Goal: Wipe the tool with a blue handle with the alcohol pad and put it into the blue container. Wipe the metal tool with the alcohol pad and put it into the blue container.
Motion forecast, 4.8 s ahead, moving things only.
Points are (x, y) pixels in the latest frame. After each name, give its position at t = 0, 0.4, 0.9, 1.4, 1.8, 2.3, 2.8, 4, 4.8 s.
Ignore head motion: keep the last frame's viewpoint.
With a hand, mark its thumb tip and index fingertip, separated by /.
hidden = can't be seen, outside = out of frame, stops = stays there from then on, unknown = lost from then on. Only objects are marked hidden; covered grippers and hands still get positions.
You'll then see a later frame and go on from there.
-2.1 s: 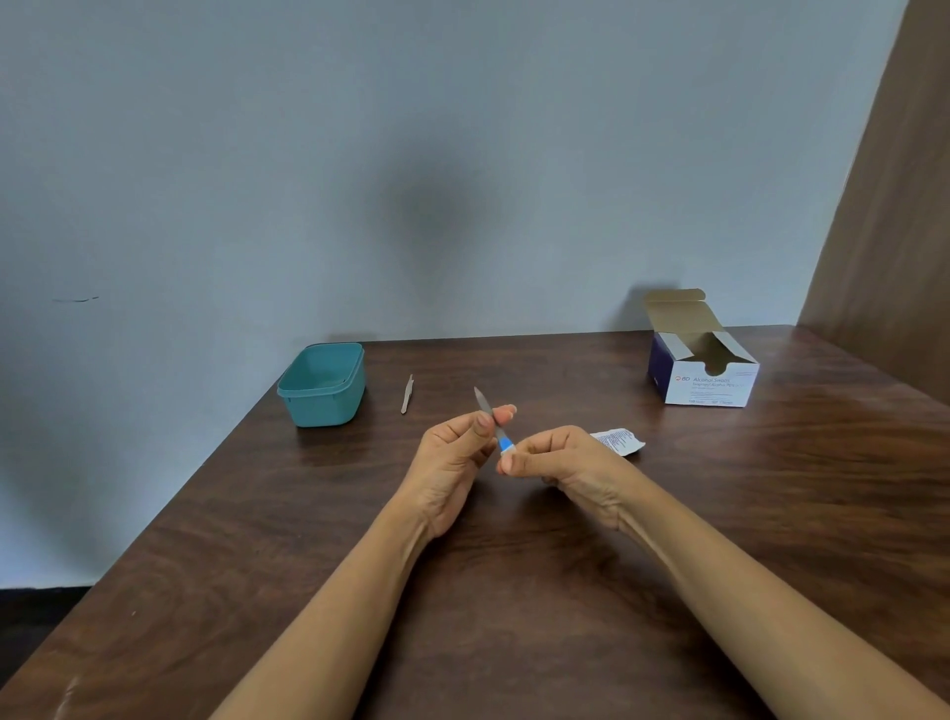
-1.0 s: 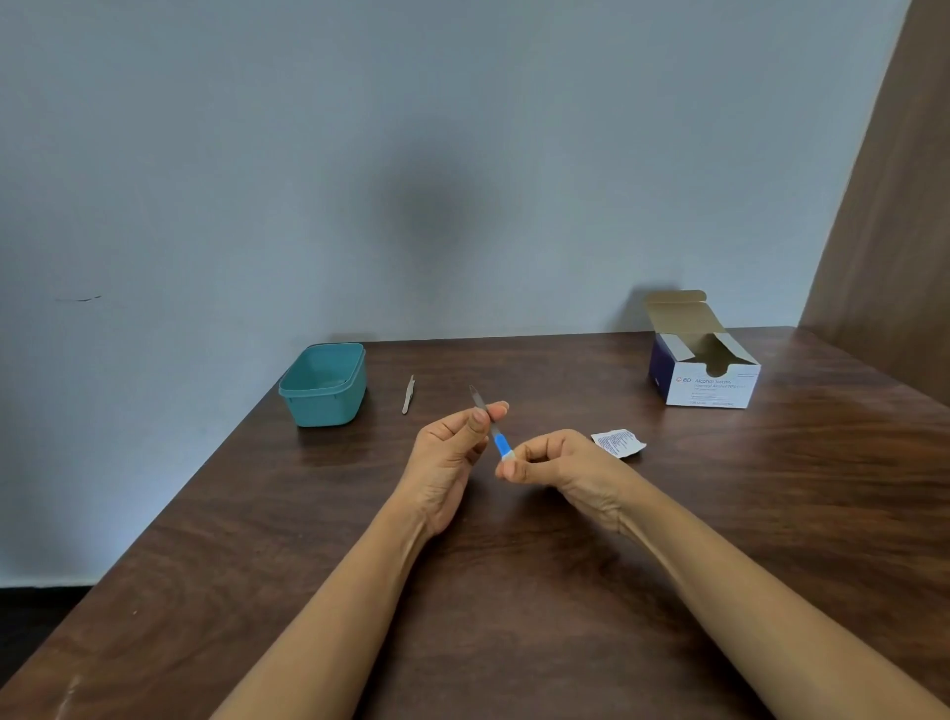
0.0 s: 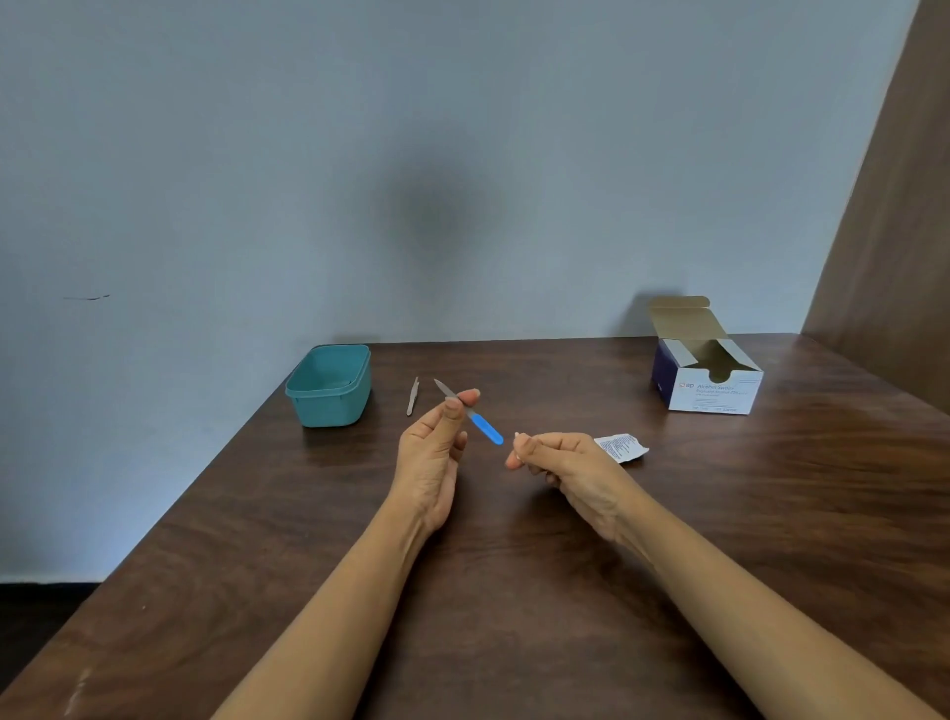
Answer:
blue-handled nail file: (469, 411) (435, 377) (316, 298) hidden hidden hidden hidden hidden hidden
metal tweezers: (413, 396) (413, 396) (413, 396) (413, 396) (413, 396) (413, 396) hidden (504, 435) (521, 464)
white alcohol pad: (518, 436) (524, 433) hidden hidden hidden (428, 416) (456, 413) (529, 405) (543, 423)
left hand: (461, 401)/(472, 394) (430, 363)/(441, 357) (316, 294)/(304, 306) (316, 360)/(304, 357) (324, 378)/(311, 365) (367, 311)/(349, 307) (413, 387)/(401, 379) (499, 439)/(508, 452) (518, 469)/(527, 487)
right hand: (511, 433)/(503, 462) (519, 429)/(508, 460) (463, 410)/(458, 441) (410, 405)/(402, 433) (411, 411)/(403, 440) (429, 398)/(414, 419) (451, 393)/(436, 410) (521, 411)/(526, 412) (544, 428)/(542, 429)

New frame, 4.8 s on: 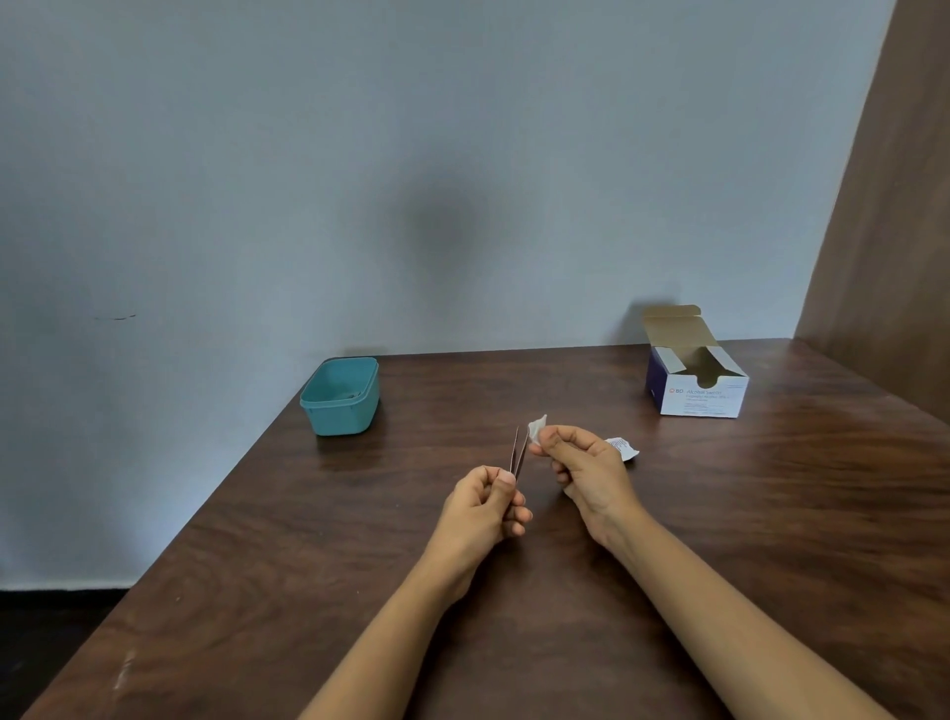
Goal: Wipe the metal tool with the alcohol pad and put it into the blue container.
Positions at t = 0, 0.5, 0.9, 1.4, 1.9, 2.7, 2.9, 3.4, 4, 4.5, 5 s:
metal tweezers: (515, 466) (517, 469) (540, 472) (539, 475) (541, 475) (540, 473) (542, 474) (537, 474) (533, 469) stops
left hand: (513, 470)/(521, 487) (514, 472)/(525, 486) (534, 487)/(545, 500) (530, 496)/(550, 515) (531, 494)/(549, 515) (531, 492)/(548, 510) (532, 491)/(550, 510) (529, 488)/(547, 506) (528, 484)/(547, 503) (524, 477)/(539, 494) (525, 476)/(539, 490)

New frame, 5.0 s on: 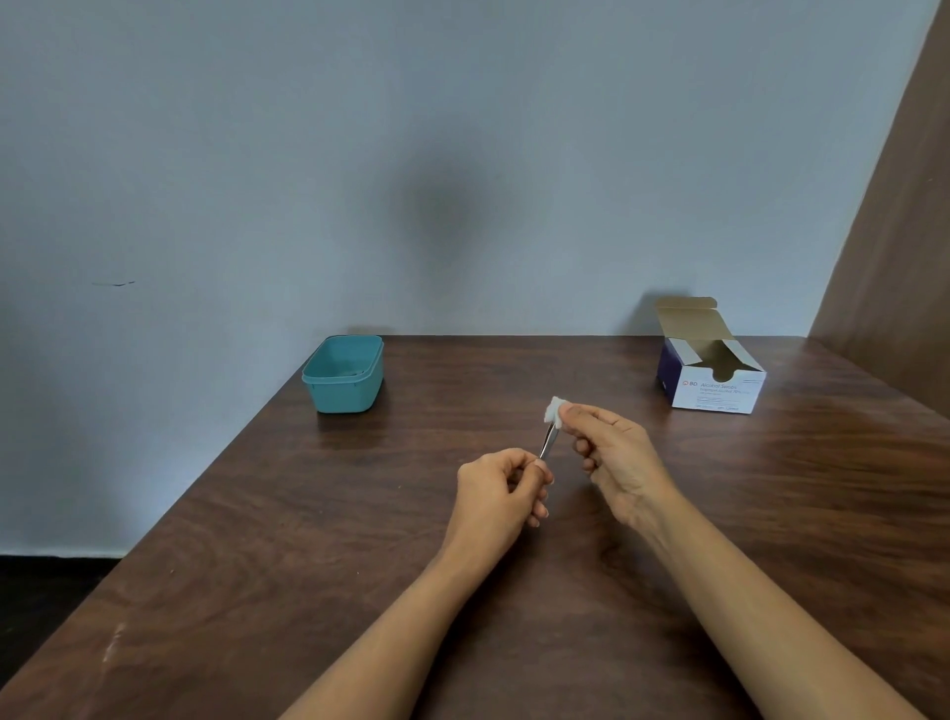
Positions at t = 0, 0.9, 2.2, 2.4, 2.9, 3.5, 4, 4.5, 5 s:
metal tweezers: (545, 448) (531, 432) (541, 424) (532, 427) (534, 429) (533, 428) (549, 446) (550, 460) (538, 435)
white alcohol pad: (555, 411) (527, 440) (537, 436) (529, 439) (529, 442) (530, 439) (551, 427) (559, 420) (535, 444)
left hand: (536, 463)/(550, 478) (523, 455)/(534, 474) (536, 461)/(545, 483) (527, 459)/(535, 480) (528, 466)/(535, 483) (532, 464)/(539, 486) (545, 471)/(546, 494) (544, 474)/(532, 499) (539, 469)/(526, 494)
right hand: (557, 411)/(554, 412) (527, 438)/(522, 458) (536, 429)/(536, 453) (526, 435)/(526, 460) (529, 439)/(528, 460) (526, 437)/(529, 467) (547, 416)/(548, 444) (558, 415)/(552, 427) (531, 438)/(532, 458)

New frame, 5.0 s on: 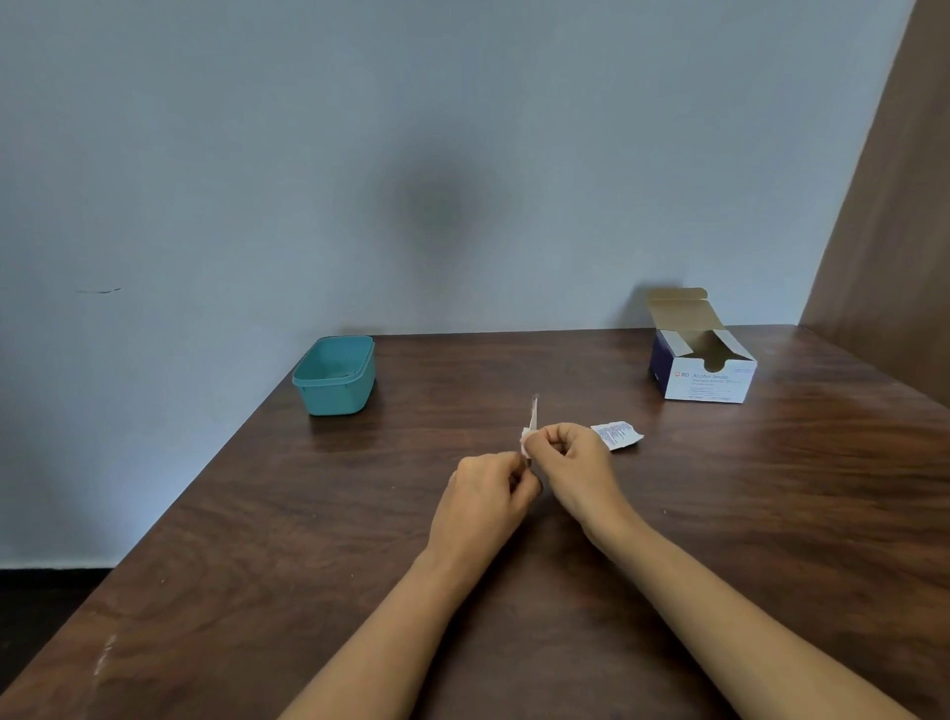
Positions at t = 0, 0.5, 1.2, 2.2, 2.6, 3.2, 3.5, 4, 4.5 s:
metal tweezers: (531, 430) (550, 452) (528, 433) (532, 430) (543, 434) (555, 440) stops
white alcohol pad: (528, 439) (567, 407) (574, 397) (568, 398) (572, 393) (573, 397) (575, 399) (571, 399) (557, 405)
left hand: (533, 464)/(520, 490) (543, 472)/(527, 492) (516, 447)/(526, 461) (520, 447)/(526, 461) (531, 451)/(540, 469) (542, 461)/(558, 491) stops
right hand: (524, 434)/(526, 454) (563, 400)/(557, 421) (574, 403)/(572, 400) (566, 408)/(562, 403) (569, 389)/(566, 401) (567, 396)/(567, 405) (573, 395)/(567, 403) (569, 390)/(566, 405) (554, 406)/(553, 409)

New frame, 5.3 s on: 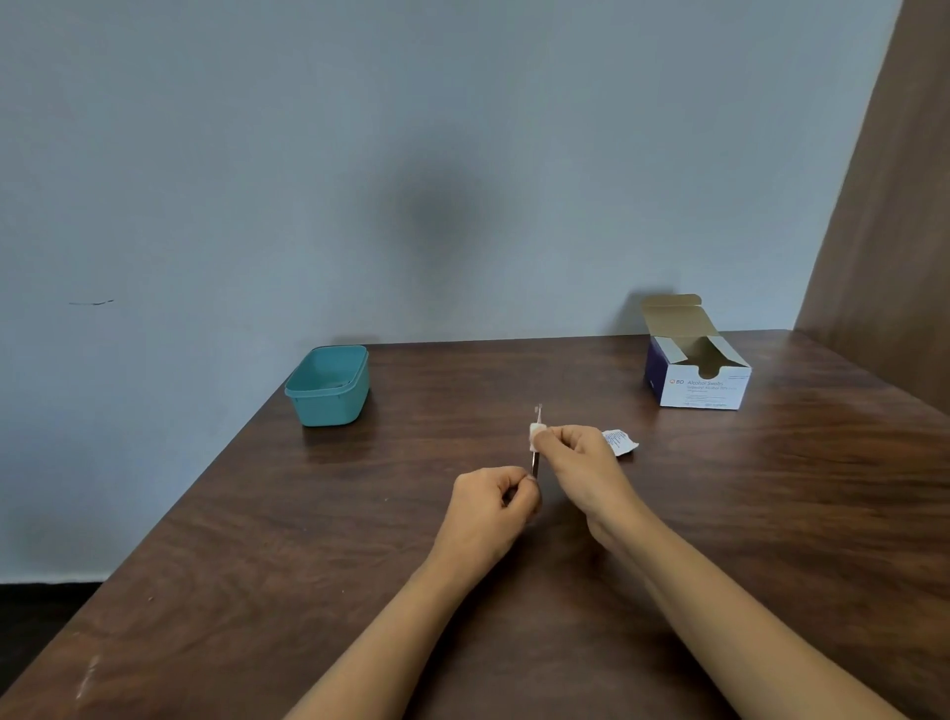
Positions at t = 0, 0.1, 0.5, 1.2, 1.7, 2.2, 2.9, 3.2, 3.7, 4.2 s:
metal tweezers: (536, 454) (544, 461) (538, 457) (516, 436) (544, 458) (515, 437) (548, 451) (522, 423) (532, 418) (524, 413)
white alcohol pad: (537, 435) (550, 422) (548, 421) (515, 450) (552, 419) (513, 449) (559, 409) (566, 398) (542, 422) (533, 428)
left hand: (531, 481)/(536, 513) (538, 481)/(542, 517) (529, 471)/(536, 506) (515, 464)/(521, 491) (537, 479)/(531, 510) (510, 465)/(508, 497) (538, 482)/(529, 512) (519, 452)/(530, 489) (529, 448)/(536, 485) (524, 446)/(534, 481)
right hand: (531, 424)/(545, 460) (546, 409)/(552, 447) (541, 417)/(534, 442) (511, 450)/(515, 471) (546, 413)/(542, 432) (508, 453)/(506, 474) (553, 407)/(550, 418) (563, 403)/(560, 400) (535, 428)/(531, 424) (530, 436)/(522, 432)

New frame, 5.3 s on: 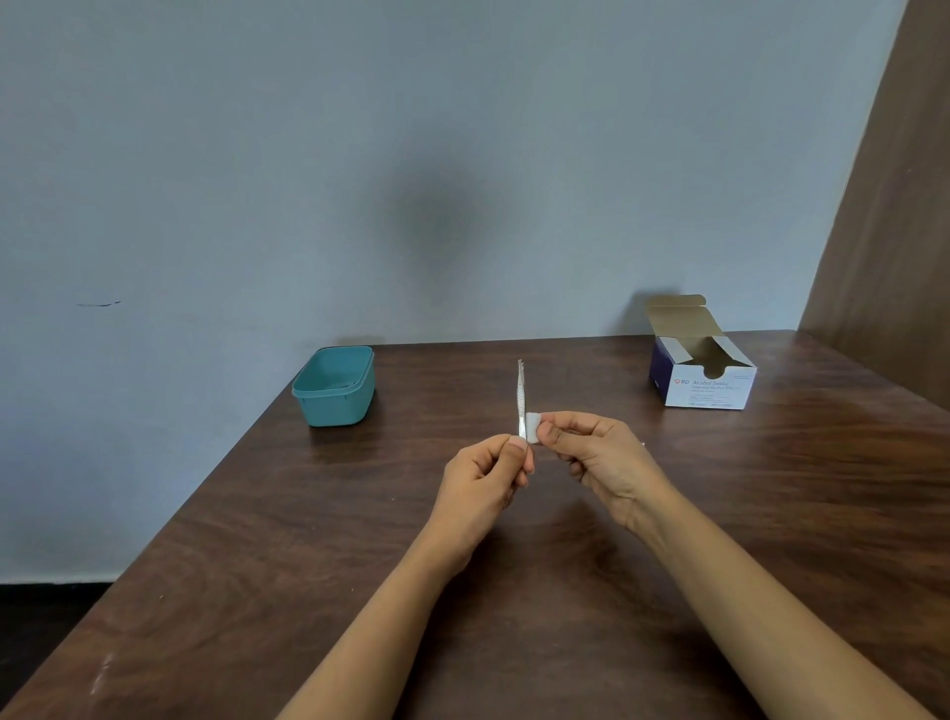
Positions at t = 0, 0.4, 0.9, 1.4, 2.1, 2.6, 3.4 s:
left hand: (522, 440)/(538, 473) (521, 442)/(534, 479) (519, 441)/(533, 478) (521, 449)/(526, 484) (521, 459)/(526, 490) (525, 456)/(535, 485) (498, 419)/(516, 424)
right hand: (533, 428)/(533, 424) (529, 431)/(527, 425) (534, 429)/(531, 423) (526, 434)/(522, 432) (526, 437)/(519, 437) (529, 437)/(523, 463) (521, 431)/(509, 455)

